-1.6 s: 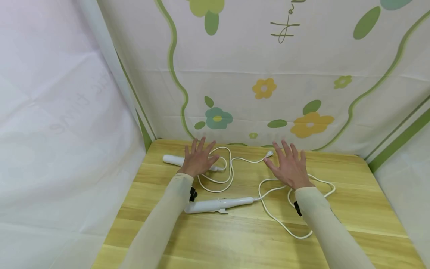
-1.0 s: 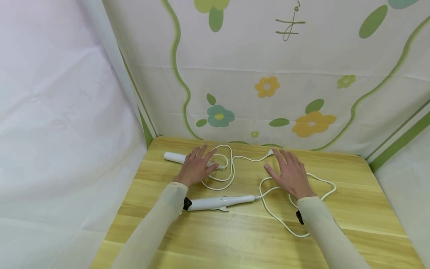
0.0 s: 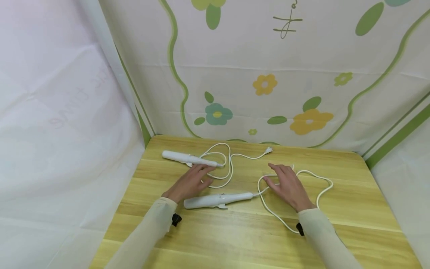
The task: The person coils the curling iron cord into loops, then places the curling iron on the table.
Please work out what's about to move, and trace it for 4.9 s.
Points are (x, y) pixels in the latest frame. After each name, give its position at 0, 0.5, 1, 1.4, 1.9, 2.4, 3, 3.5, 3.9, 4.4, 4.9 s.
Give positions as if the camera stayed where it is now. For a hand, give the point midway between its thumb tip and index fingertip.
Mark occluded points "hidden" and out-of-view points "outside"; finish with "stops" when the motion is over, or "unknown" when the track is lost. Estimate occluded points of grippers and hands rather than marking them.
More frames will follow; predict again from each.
white curling iron with cord: (218, 200) (218, 200) (218, 200) (218, 199) (218, 199) (215, 198) (211, 197) (210, 196) (210, 198) (215, 188) (215, 177)
left hand: (213, 175) (210, 185) (208, 199) (207, 204) (207, 203) (203, 201) (198, 202) (194, 201) (194, 202) (197, 193) (198, 185)
right hand: (268, 173) (268, 180) (267, 187) (268, 190) (269, 193) (269, 193) (275, 189) (280, 185) (284, 183) (267, 192) (255, 200)

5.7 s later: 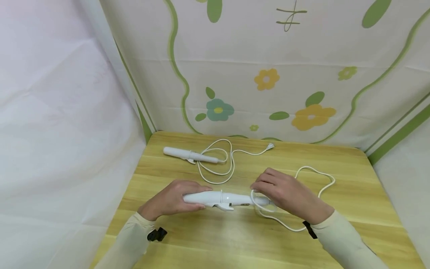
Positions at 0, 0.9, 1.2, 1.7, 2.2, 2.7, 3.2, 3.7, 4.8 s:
white curling iron with cord: (224, 199) (229, 182) (228, 177) (227, 169) (211, 150) (210, 153) (210, 155) (212, 156) (215, 163)
left hand: (207, 202) (211, 190) (211, 185) (209, 179) (197, 165) (193, 164) (194, 166) (195, 167) (199, 173)
right hand: (255, 191) (254, 190) (254, 188) (257, 199) (249, 212) (261, 212) (258, 204) (260, 200) (261, 196)

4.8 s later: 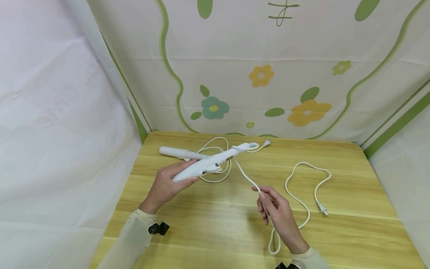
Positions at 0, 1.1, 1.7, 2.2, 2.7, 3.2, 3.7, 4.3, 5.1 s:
white curling iron with cord: (210, 162) (219, 194) (227, 216) (224, 205) (216, 173) (217, 170) (219, 173) (224, 184) (224, 177)
left hand: (194, 172) (203, 197) (206, 215) (203, 206) (197, 181) (199, 178) (203, 180) (207, 189) (207, 183)
right hand: (257, 193) (272, 178) (266, 169) (255, 183) (250, 194) (253, 195) (255, 172) (251, 169) (247, 179)

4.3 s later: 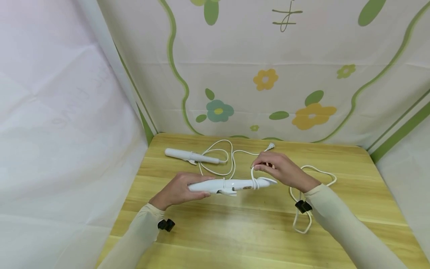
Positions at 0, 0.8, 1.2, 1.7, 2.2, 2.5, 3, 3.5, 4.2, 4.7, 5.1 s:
white curling iron with cord: (228, 185) (228, 178) (226, 172) (221, 165) (221, 169) (225, 179) (229, 199) (230, 201) (229, 182) (226, 173) (220, 167)
left hand: (211, 189) (212, 183) (209, 179) (205, 173) (206, 176) (210, 185) (213, 202) (211, 202) (212, 187) (209, 180) (204, 174)
right hand: (255, 170) (251, 180) (250, 184) (247, 196) (260, 193) (264, 185) (259, 181) (253, 185) (246, 192) (246, 188) (247, 198)

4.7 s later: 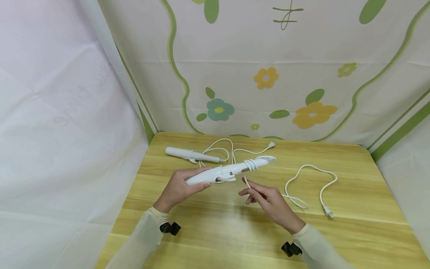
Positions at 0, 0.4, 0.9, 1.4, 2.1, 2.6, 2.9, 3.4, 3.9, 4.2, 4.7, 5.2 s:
white curling iron with cord: (226, 172) (221, 165) (221, 168) (229, 195) (232, 200) (231, 186) (229, 178) (223, 168) (218, 165) (222, 174) (230, 200) (231, 207)
left hand: (209, 178) (204, 173) (205, 176) (214, 198) (214, 202) (213, 190) (211, 183) (205, 175) (202, 173) (206, 181) (213, 203) (211, 206)
right hand: (246, 187) (248, 197) (255, 197) (262, 182) (251, 191) (250, 191) (250, 187) (246, 190) (248, 198) (256, 191) (256, 185) (247, 192)

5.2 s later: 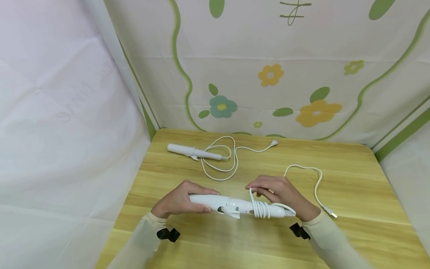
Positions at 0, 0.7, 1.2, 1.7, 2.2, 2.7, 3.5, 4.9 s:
white curling iron with cord: (234, 205) (230, 182) (225, 167) (222, 165) (230, 185) (235, 208) (230, 182) (223, 174)
left hand: (214, 205) (212, 186) (208, 176) (205, 173) (215, 190) (217, 208) (213, 187) (207, 181)
right hand: (251, 191) (249, 191) (252, 188) (252, 192) (259, 187) (255, 193) (244, 190) (255, 189)

